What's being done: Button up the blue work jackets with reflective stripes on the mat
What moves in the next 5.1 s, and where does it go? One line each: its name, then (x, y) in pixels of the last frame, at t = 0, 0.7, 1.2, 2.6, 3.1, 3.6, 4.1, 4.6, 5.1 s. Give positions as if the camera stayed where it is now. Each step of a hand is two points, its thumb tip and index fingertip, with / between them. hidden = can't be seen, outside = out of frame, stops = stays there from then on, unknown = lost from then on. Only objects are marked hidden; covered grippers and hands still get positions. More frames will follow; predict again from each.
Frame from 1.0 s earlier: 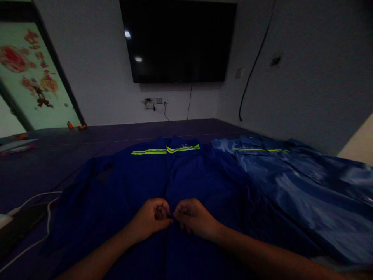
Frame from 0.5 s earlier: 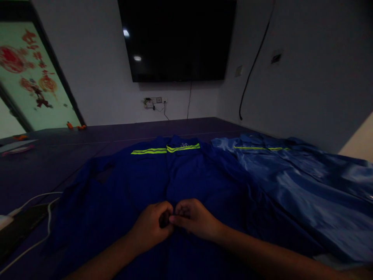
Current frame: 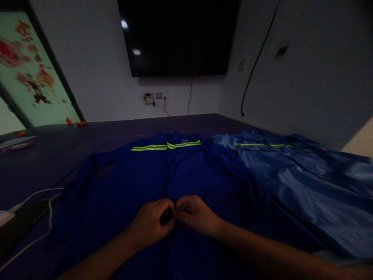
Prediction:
right hand: (173, 214)/(175, 216) (175, 212)/(176, 215) (176, 214)/(177, 215) (180, 221)/(177, 216) (180, 220)/(177, 216) (180, 220)/(177, 215) (179, 219)/(176, 216) (174, 226)/(177, 218) (179, 223)/(176, 219)

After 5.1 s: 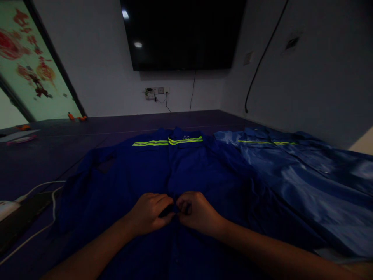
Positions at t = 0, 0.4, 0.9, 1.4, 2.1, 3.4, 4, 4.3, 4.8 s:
left hand: (173, 214)/(172, 207) (172, 213)/(172, 209) (171, 209)/(173, 207) (172, 207)/(171, 208) (171, 207)/(172, 208) (172, 207)/(171, 208) (171, 210)/(171, 209) (175, 220)/(169, 215) (173, 216)/(157, 219)
right hand: (180, 217)/(177, 213) (183, 215)/(175, 213) (183, 213)/(175, 213) (183, 212)/(176, 213) (179, 216)/(176, 211) (182, 217)/(176, 210) (183, 217)/(175, 210) (183, 215)/(176, 210) (187, 200)/(184, 196)

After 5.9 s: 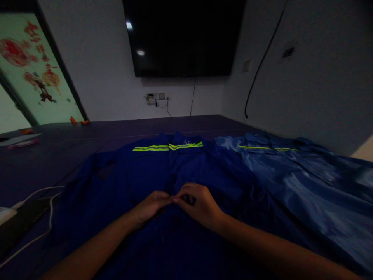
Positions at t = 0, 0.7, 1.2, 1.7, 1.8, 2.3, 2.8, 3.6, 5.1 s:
left hand: (176, 197)/(168, 207) (175, 203)/(165, 212) (175, 214)/(163, 216) (171, 208)/(163, 213) (170, 206)/(163, 211) (170, 205)/(163, 210) (171, 206)/(168, 212) (178, 216)/(166, 217) (175, 209)/(165, 217)
right hand: (176, 200)/(176, 201) (173, 225)/(171, 215) (175, 220)/(173, 216) (174, 222)/(171, 212) (175, 221)/(170, 213) (176, 214)/(173, 215) (176, 213)/(174, 216) (174, 216)/(175, 215) (173, 214)/(181, 220)

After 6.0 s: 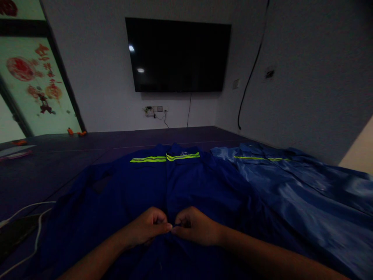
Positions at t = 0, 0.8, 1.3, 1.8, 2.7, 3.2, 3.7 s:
left hand: (174, 227)/(162, 232) (173, 242)/(164, 241) (175, 262)/(164, 253) (150, 227)/(158, 249) (167, 179)/(164, 172) (168, 169)/(165, 165) (169, 166)/(166, 163)
right hand: (172, 234)/(183, 236) (175, 251)/(186, 246) (180, 219)/(192, 225) (196, 244)/(177, 254) (172, 176)/(173, 169) (169, 167)/(172, 162) (169, 163)/(170, 160)

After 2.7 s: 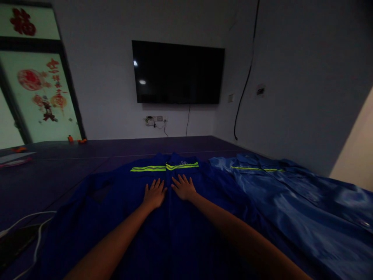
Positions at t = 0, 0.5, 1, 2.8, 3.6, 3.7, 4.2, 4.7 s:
dark blue work jacket with reflective stripes: (169, 212) (169, 212) (167, 206) stops
left hand: (167, 189)/(164, 182) (168, 178)/(165, 174) (169, 175)/(166, 172) (167, 173)/(169, 168) stops
right hand: (171, 186)/(172, 178) (169, 176)/(171, 172) (169, 172)/(169, 169) (173, 172)/(168, 168) stops

